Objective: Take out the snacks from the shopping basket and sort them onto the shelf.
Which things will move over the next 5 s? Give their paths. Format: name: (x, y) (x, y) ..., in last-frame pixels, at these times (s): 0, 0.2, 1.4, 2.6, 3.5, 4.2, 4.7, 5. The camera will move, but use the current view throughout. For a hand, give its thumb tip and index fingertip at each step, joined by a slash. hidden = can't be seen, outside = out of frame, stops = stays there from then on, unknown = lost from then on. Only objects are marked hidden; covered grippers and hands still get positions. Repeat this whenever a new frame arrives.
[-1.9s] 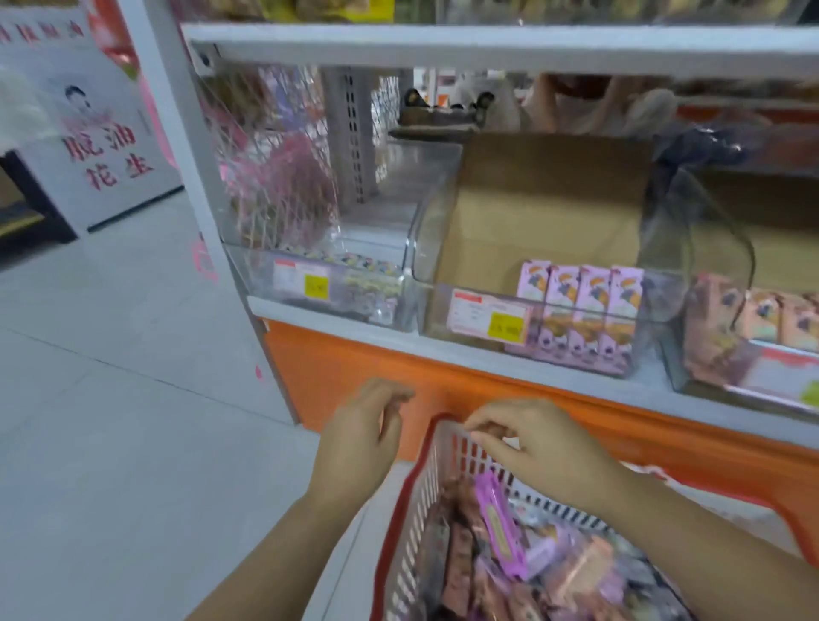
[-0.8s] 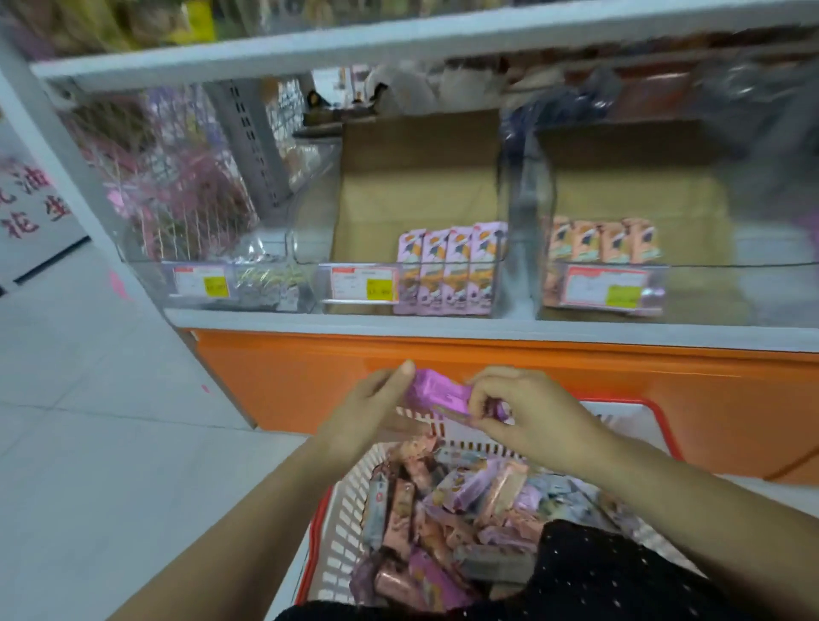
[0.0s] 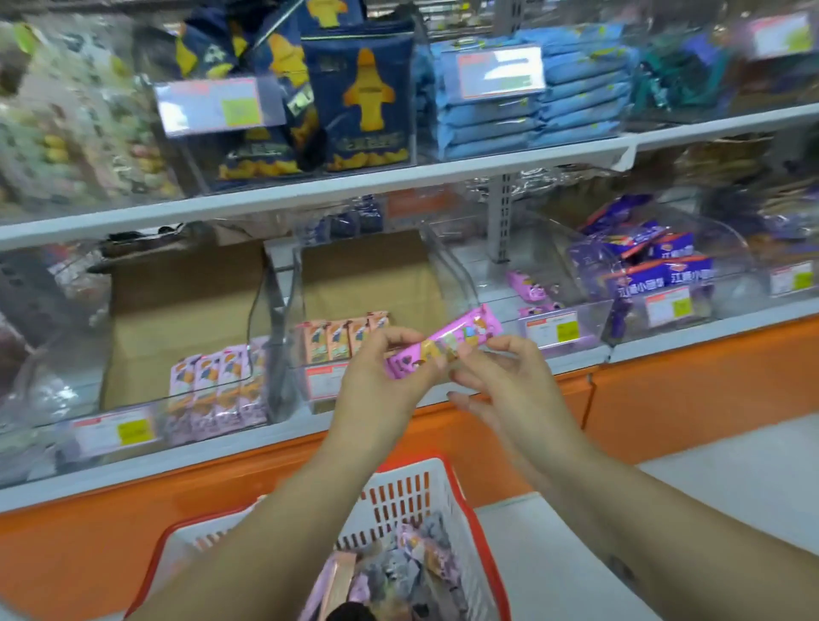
magenta snack bar: (443, 342) (487, 316) (518, 279) hidden (523, 289) stops
orange snack bar: hidden hidden hidden (327, 600) (269, 478) (376, 355) (405, 318) (403, 333)
left hand: (444, 356)/(426, 341) (500, 347)/(493, 325) (465, 351)/(482, 304) outside/(204, 613) (221, 472)/(245, 456) (376, 376)/(363, 365) (319, 374)/(314, 344) (321, 376)/(321, 348)
right hand: (457, 344)/(481, 340) (479, 312)/(506, 309) (511, 294)/(516, 293) (335, 574)/(325, 550) (293, 500)/(254, 490) (381, 349)/(419, 311) (401, 328)/(407, 317) (407, 334)/(414, 338)

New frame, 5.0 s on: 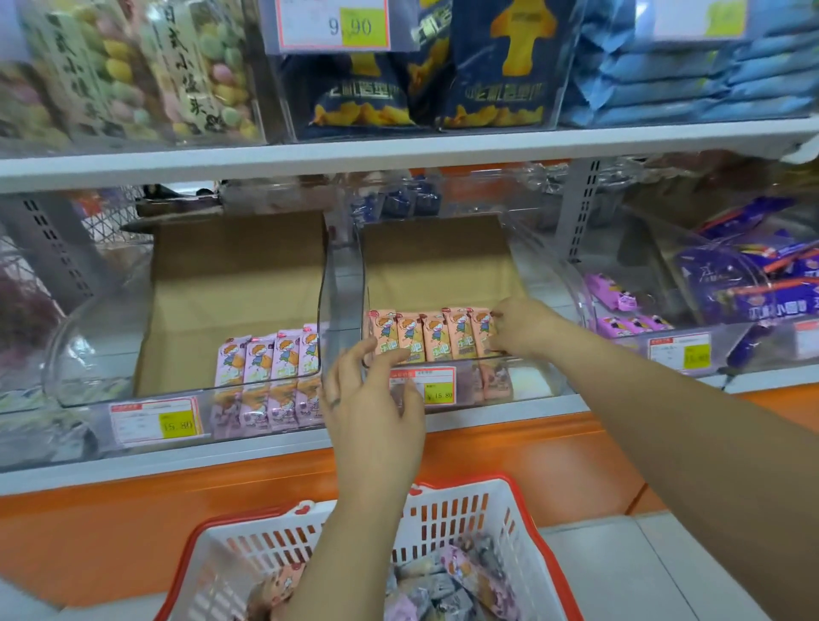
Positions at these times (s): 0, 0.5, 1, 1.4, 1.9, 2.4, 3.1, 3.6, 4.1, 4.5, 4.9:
lilac snack bar: hidden outside outside (414, 617) (383, 593) (326, 534) (165, 471) (192, 335) (206, 371) (203, 378) (203, 378)
left hand: (405, 381)/(405, 347) (387, 480)/(407, 466) (401, 619)/(409, 594) outside/(424, 605) (388, 575)/(397, 541) (294, 560)/(293, 521) (162, 475)/(152, 435) (194, 345)/(175, 331) (179, 370)/(192, 374) (246, 484)/(271, 463) outside/(365, 587)
right hand: (490, 337)/(500, 343) (493, 472)/(478, 455) (510, 562)/(491, 524) (511, 563)/(491, 526) (499, 535)/(490, 508) (353, 515)/(373, 478) (182, 413)/(199, 391) (264, 425)/(269, 376) (265, 424)/(257, 377) (332, 497)/(317, 473) (476, 587)/(463, 567)

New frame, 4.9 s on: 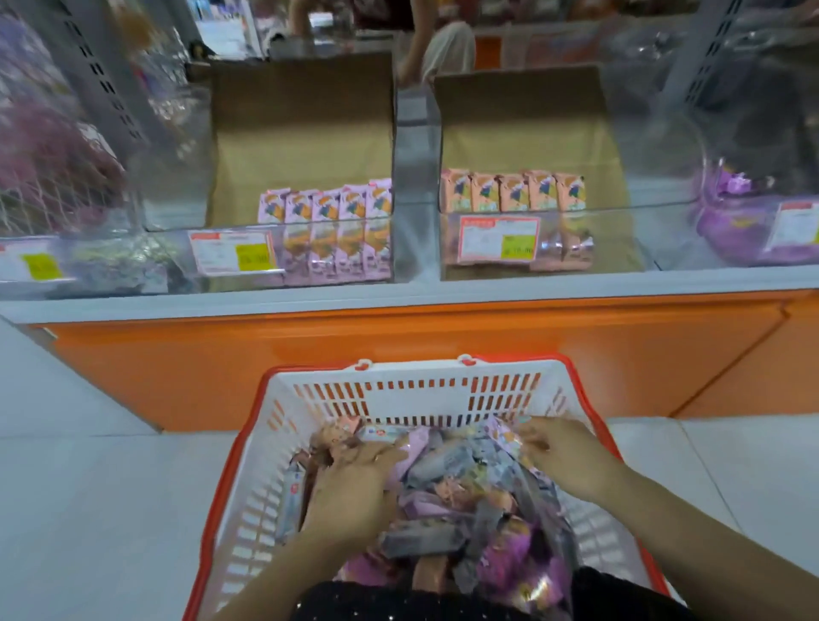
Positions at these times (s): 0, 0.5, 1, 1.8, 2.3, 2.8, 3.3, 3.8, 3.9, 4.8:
lilac snack bar: (509, 442) (507, 435) (483, 432) (215, 240) (243, 192) (247, 216) (245, 222) stops
lilac snack bar: (409, 453) (409, 453) (409, 453) (409, 453) (409, 453) (409, 453) (409, 453) (402, 458) (405, 457) (351, 417)
left hand: (400, 475)/(418, 434) (409, 495)/(413, 476) (393, 455)/(403, 437) (220, 261)/(200, 229) (220, 180)/(209, 163) (211, 210)/(225, 210) (248, 314)/(262, 285) (263, 460)/(273, 425) (263, 462)/(274, 428) (256, 454)/(271, 427)
right hand: (524, 444)/(511, 430) (528, 461)/(511, 417) (472, 430)/(464, 398) (246, 274)/(245, 236) (314, 258)/(320, 209) (316, 257)/(320, 207) (365, 354)/(349, 349) (406, 444)/(408, 421) (410, 436)/(415, 407) (344, 407)/(343, 391)

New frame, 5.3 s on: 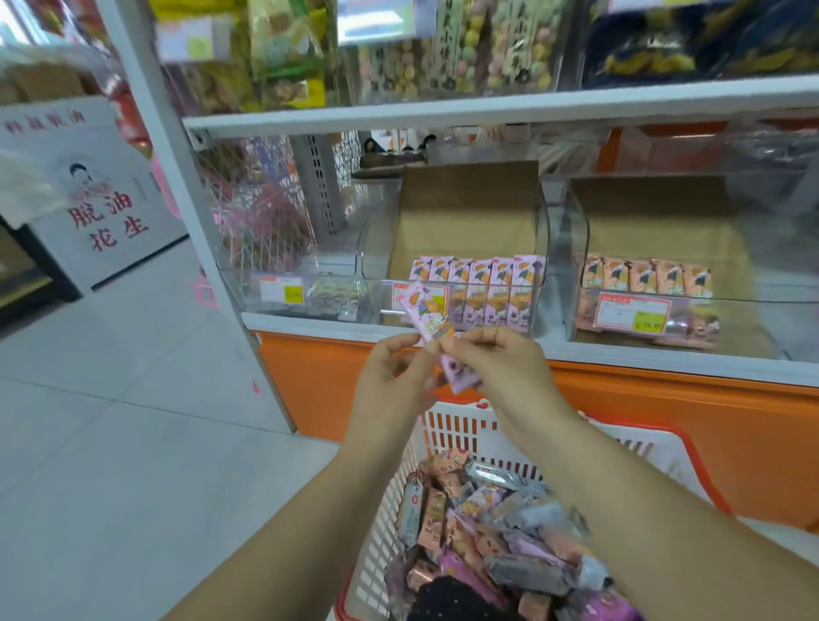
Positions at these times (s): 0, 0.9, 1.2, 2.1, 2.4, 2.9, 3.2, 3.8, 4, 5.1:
lilac snack bar: (439, 337) (409, 235) (413, 247) (396, 284) stops
grey-green snack bar: (537, 512) (537, 512) (537, 512) (537, 512) (537, 512) (526, 490) (498, 472) (456, 453) (415, 408) (341, 227)
left hand: (434, 338)/(427, 337) (411, 228)/(387, 223) (411, 251)/(392, 249) (410, 406)/(424, 402) (383, 472)/(393, 453) (383, 469)/(394, 459) (383, 471)/(394, 462) (414, 427)/(422, 405) (397, 411)/(397, 387) (343, 232)/(332, 232)
right hand: (439, 337)/(452, 340) (478, 307)/(474, 274) (478, 307)/(466, 277) (526, 390)/(512, 383) (533, 510)/(522, 491) (554, 512)/(538, 491) (520, 475)/(519, 483) (463, 426)/(454, 439) (441, 346)/(426, 375) (381, 247)/(348, 227)

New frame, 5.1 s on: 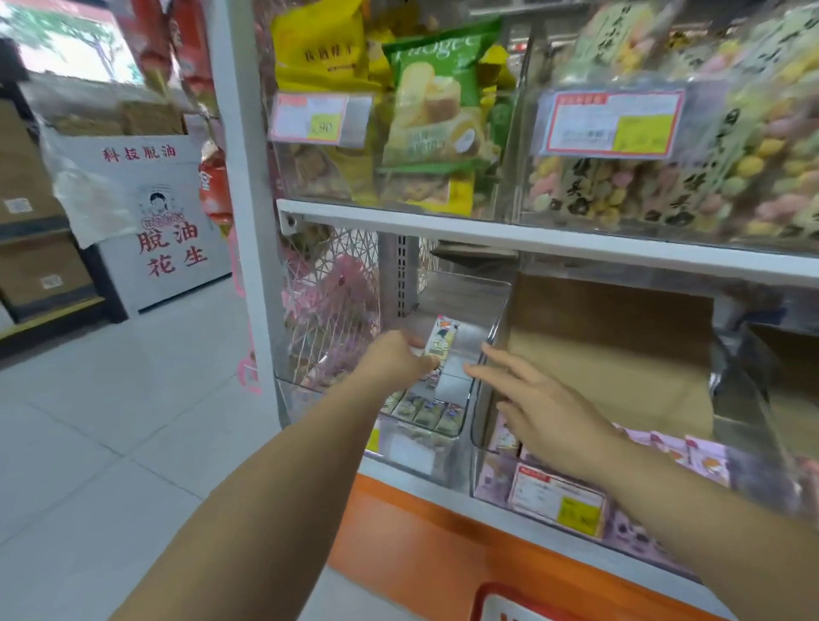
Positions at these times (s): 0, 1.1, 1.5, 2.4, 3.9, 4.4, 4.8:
grey-green snack bar: (439, 346) (452, 372) (457, 380) stops
grey-green snack bar: hidden hidden hidden outside (436, 337) (452, 374) (451, 370)
left hand: (441, 354)/(421, 343) (443, 367)/(455, 352) outside outside (436, 344)/(423, 335) (449, 376)/(434, 380) (442, 360)/(444, 351)
right hand: (499, 396)/(458, 361) (513, 433)/(481, 380) outside outside (490, 405)/(456, 358) (481, 412)/(455, 363) (492, 406)/(461, 352)

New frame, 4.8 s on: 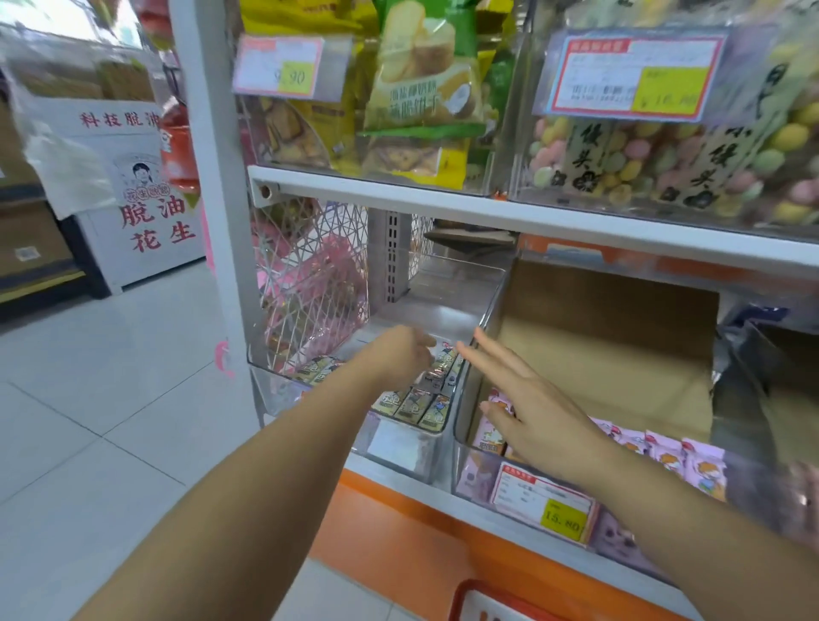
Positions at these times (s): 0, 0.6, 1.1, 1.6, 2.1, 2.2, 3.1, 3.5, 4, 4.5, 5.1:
grey-green snack bar: outside outside outside outside outside (435, 572) (416, 363) (418, 363) hidden hidden hidden
left hand: (430, 349)/(432, 340) outside outside outside outside/(442, 590) (429, 606)/(430, 555) (417, 347)/(405, 346) (417, 379)/(417, 356) (412, 401)/(434, 377) outside/(446, 618) outside/(440, 620)
right hand: (480, 400)/(448, 342) outside outside outside (471, 583)/(474, 514) (453, 532)/(459, 466) (469, 402)/(437, 365) (468, 401)/(437, 361) (484, 444)/(449, 427) outside outside

